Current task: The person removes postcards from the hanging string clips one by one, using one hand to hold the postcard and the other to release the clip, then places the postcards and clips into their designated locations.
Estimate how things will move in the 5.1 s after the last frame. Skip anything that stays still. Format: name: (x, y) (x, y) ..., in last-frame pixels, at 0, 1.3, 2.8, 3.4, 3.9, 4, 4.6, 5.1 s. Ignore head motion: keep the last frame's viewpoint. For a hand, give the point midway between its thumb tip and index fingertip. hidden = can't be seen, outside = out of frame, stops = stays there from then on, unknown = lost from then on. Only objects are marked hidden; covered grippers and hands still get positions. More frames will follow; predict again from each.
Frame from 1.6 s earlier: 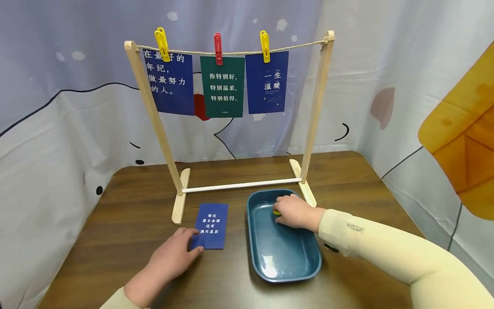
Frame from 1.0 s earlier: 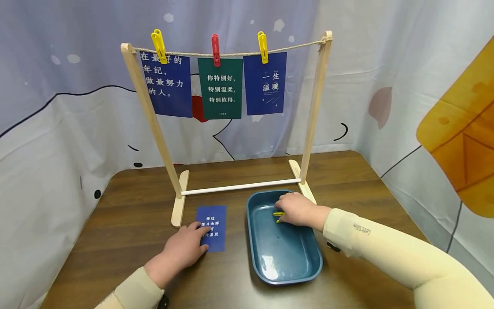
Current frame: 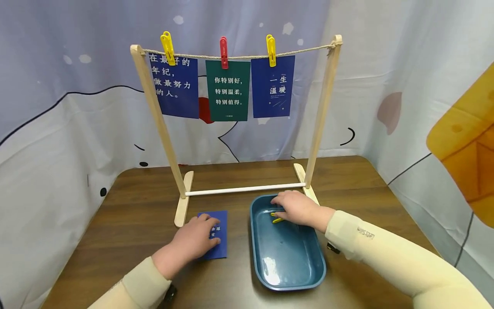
blue postcard with four lines of small text: (215, 234) hidden (214, 247) (214, 247) (214, 247) (214, 247) hidden hidden
blue postcard with four large characters: (272, 87) (272, 87) (277, 124) (232, 173) (214, 220) (213, 224) (212, 235) (214, 233)
yellow clothespin: (272, 51) (272, 51) (288, 43) (270, 170) (269, 215) (270, 218) (277, 223) (279, 233)
left hand: (219, 228) (263, 116) (264, 154) (226, 197) (204, 232) (204, 238) (213, 262) (210, 240)
right hand: (271, 208) (276, 36) (288, 39) (266, 169) (264, 217) (265, 219) (271, 224) (273, 234)

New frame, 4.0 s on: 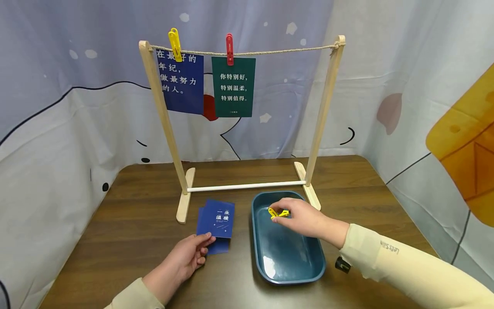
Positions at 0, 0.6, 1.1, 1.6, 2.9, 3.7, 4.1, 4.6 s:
blue postcard with four large characters: (217, 219) (217, 229) (218, 227) (214, 229) (214, 234) stops
yellow clothespin: (273, 213) (280, 218) (282, 228) stops
left hand: (208, 233) (217, 256) (213, 235) (211, 238) (220, 151) (219, 116) (226, 116) (226, 117)
right hand: (268, 214) (274, 219) (276, 229) (278, 231) (269, 137) (233, 37) (229, 38) (225, 36)

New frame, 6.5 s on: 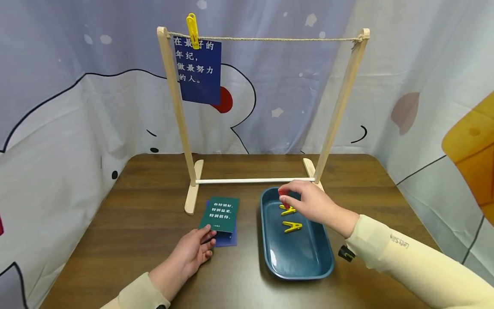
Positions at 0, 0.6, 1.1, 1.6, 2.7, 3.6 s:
red clothespin: (283, 196) (287, 209) (290, 234) (290, 236) (293, 242) (293, 242)
left hand: (208, 226) (215, 243) (218, 234) (218, 232) (206, 141) (194, 102)
right hand: (276, 195) (280, 214) (284, 238) (284, 239) (279, 144) (198, 19)

